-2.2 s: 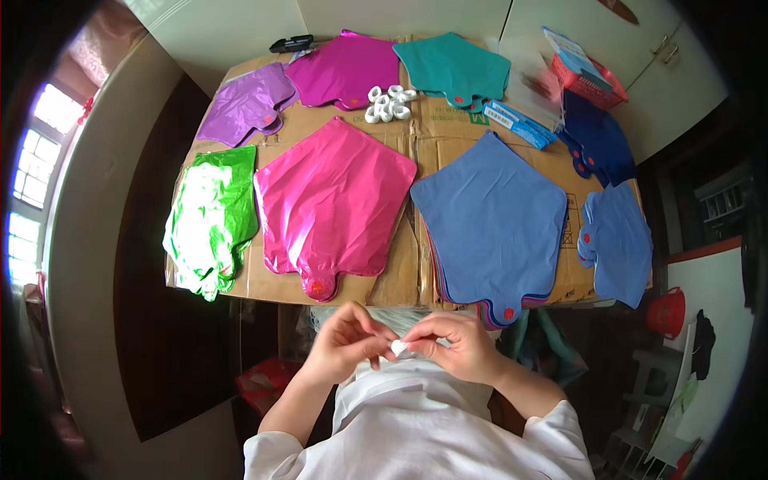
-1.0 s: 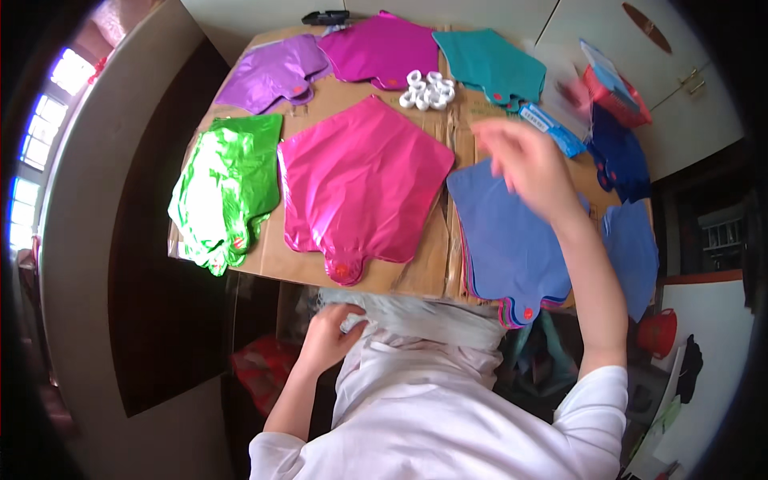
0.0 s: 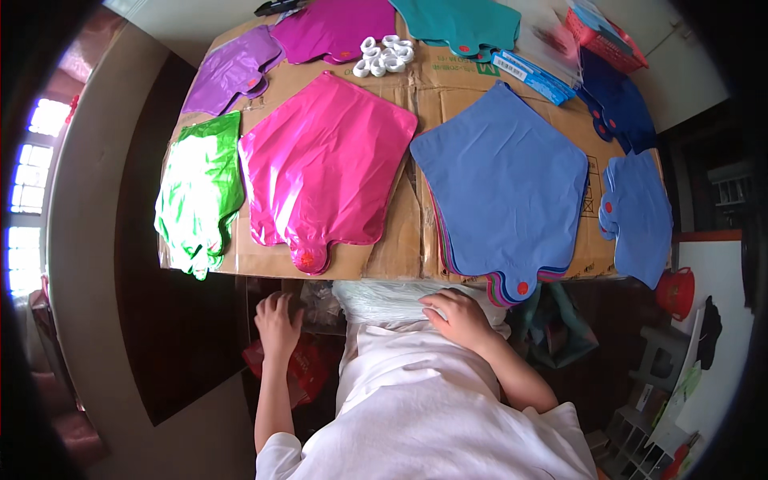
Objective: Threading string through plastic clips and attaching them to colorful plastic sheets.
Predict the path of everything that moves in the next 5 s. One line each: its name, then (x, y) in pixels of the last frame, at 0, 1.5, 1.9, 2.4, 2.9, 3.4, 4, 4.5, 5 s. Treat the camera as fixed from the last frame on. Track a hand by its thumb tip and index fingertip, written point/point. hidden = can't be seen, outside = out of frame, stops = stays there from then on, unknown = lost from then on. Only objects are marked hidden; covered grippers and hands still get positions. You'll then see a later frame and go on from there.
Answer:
white ribbon strand: hidden (267, 350) (355, 384) (250, 362) (311, 326) (396, 342) (398, 333) (396, 350) (383, 365)
left hand: (300, 312)/(288, 293) (182, 354)/(180, 352) (348, 392)/(344, 379) (84, 338)/(79, 335) (297, 355)/(288, 345) (389, 349)/(389, 343) (387, 330)/(392, 325) (393, 358)/(397, 353) (374, 370)/(376, 369)
right hand: (427, 311)/(426, 301) (414, 335)/(414, 320) (368, 374)/(366, 365) (425, 351)/(428, 345) (501, 348)/(493, 324) (428, 339)/(425, 346) (414, 352)/(414, 350) (399, 357)/(400, 354) (409, 347)/(410, 348)

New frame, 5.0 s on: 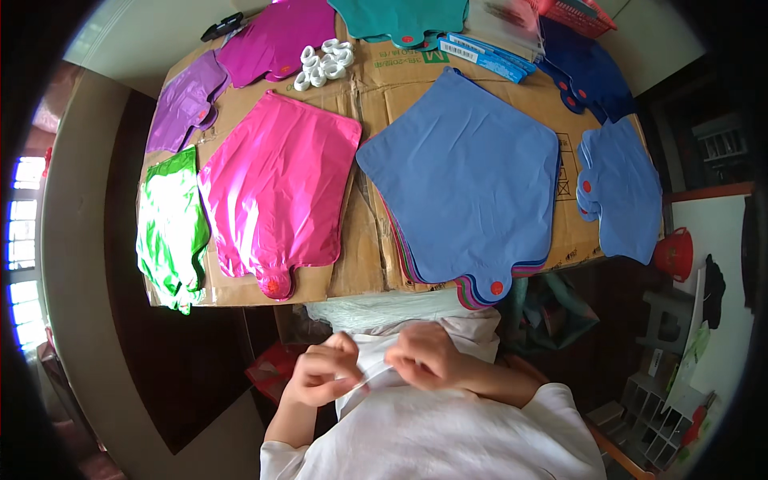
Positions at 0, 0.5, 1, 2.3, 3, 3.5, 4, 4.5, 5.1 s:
white ribbon strand: (362, 379) (317, 344) (365, 366) (318, 320) (303, 315) (243, 336) hidden hidden (151, 388)
large bundle of white ribbons: (390, 310) (390, 310) (390, 310) (386, 308) (384, 307) (387, 308) (387, 307) (370, 308) (370, 308)
left hand: (354, 385)/(356, 385) (312, 349)/(318, 354) (363, 365)/(360, 363) (318, 329)/(321, 328) (306, 321)/(309, 313) (227, 337)/(239, 340) unknown
right hand: (387, 359)/(387, 360) (371, 360)/(371, 360) (384, 361)/(384, 362) (333, 339)/(333, 334) (327, 331)/(328, 328) (321, 321)/(319, 319) (324, 317)/(326, 317) (185, 383)/(182, 384) (526, 370)/(523, 373)

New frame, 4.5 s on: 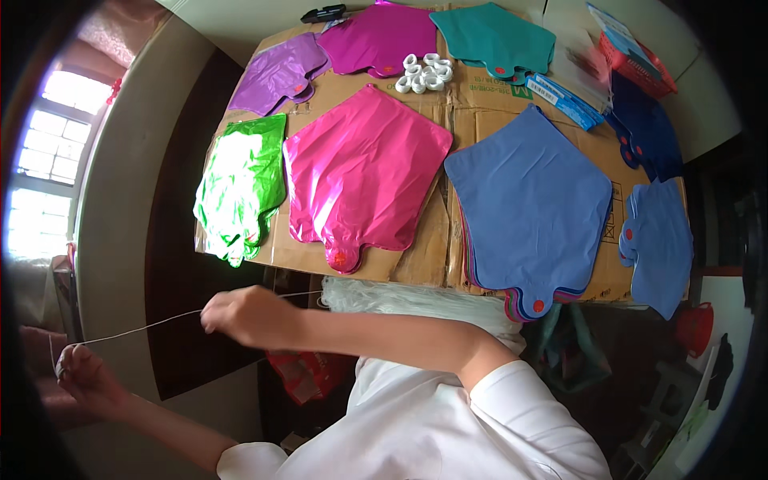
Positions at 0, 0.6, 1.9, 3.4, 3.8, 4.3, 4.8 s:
white ribbon strand: (64, 365) (191, 316) (417, 342) (407, 325) (404, 327) (403, 354) (401, 336)
left hand: (66, 379)/(68, 377) (182, 323)/(190, 318) (415, 356)/(417, 348) (402, 329)/(410, 326) (403, 339)/(407, 334) (397, 356)/(404, 354) (394, 337)/(401, 336)
right hand: (221, 326)/(216, 326) (547, 388)/(543, 392) (438, 329)/(436, 324) (421, 322)/(423, 319) (410, 341)/(412, 336) (420, 343)/(419, 342) (421, 350)/(419, 350)

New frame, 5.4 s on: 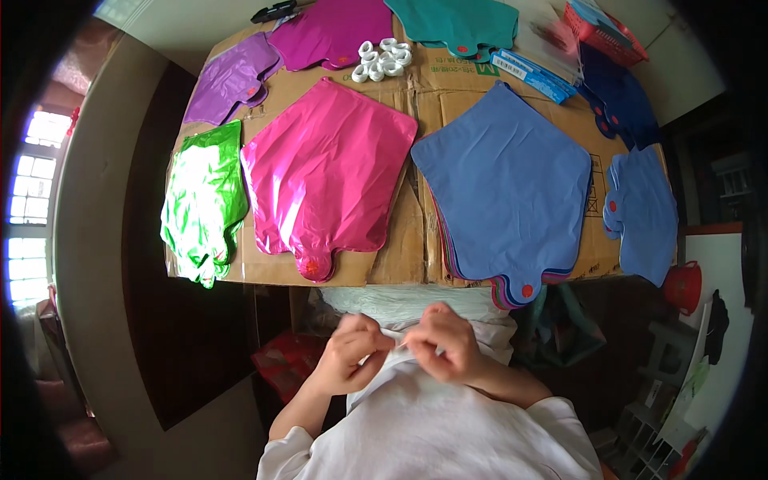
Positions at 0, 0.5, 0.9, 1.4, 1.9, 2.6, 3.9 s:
white ribbon strand: (394, 341) (392, 326) (394, 351) (384, 322) (392, 320) (397, 337) (399, 340)
left hand: (378, 345)/(393, 342) (379, 340)/(388, 337) (387, 353)/(391, 351) (386, 341)/(394, 326) (381, 334)/(390, 318) (394, 346)/(401, 337) (401, 352)/(401, 344)
right hand: (409, 346)/(410, 345) (405, 355)/(403, 355) (406, 336)/(407, 335) (400, 336)/(400, 334) (398, 348)/(401, 347) (406, 334)/(411, 329) (408, 341)/(409, 332)

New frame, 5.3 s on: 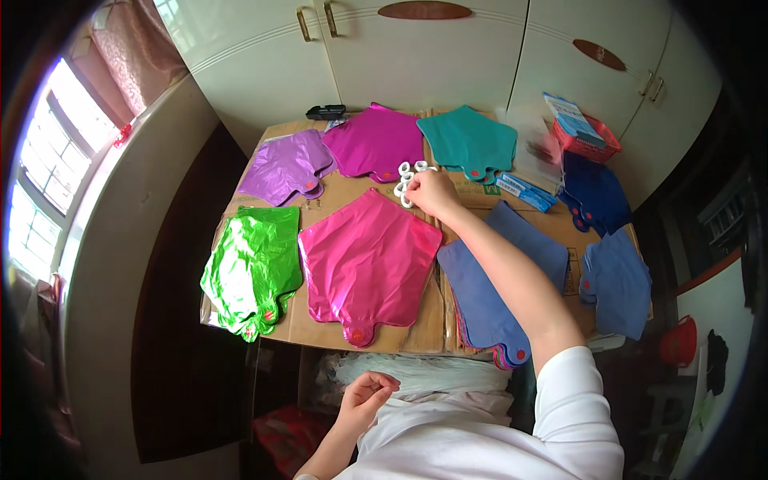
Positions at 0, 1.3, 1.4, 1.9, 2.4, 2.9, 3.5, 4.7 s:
white ribbon strand: hidden hidden hidden hidden hidden (439, 388) (311, 401) (414, 398)
left hand: (390, 389)/(389, 388) (398, 373)/(397, 364) (405, 375)/(404, 365) (366, 372)/(363, 366) (404, 387)/(404, 380) (428, 391)/(431, 387) (203, 379)/(202, 382) (263, 360)/(251, 363)
right hand: (407, 193)/(409, 192) (434, 364)/(439, 346) (429, 361)/(434, 340) (445, 382)/(447, 372) (438, 387)/(441, 384) (450, 385)/(454, 381) (458, 400)/(459, 392) (545, 409)/(550, 400)

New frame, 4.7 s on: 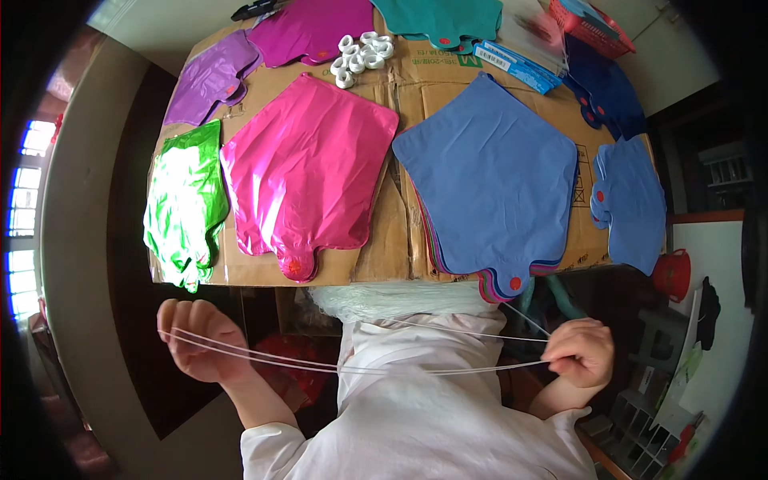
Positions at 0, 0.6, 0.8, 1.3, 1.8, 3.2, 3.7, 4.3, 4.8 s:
white ribbon strand: (360, 370) (575, 354) (578, 349) (544, 328) (565, 334) hidden hidden (513, 393) (411, 369)
large bundle of white ribbons: (402, 299) (402, 299) (402, 299) (396, 300) (409, 299) (402, 298) (389, 296) (398, 297) (359, 304)
left hand: (176, 339)/(169, 342) (367, 339)/(378, 316) (407, 336)/(408, 326) (312, 304)/(311, 302) (347, 301)/(346, 290) (328, 293)/(330, 293) (272, 276)/(267, 268) (335, 316)/(340, 308) (192, 315)/(191, 309)
right hand: (543, 368)/(550, 355) (695, 373)/(682, 374) (712, 354)/(701, 359) (716, 320)/(711, 318) (726, 336)/(722, 335) unknown

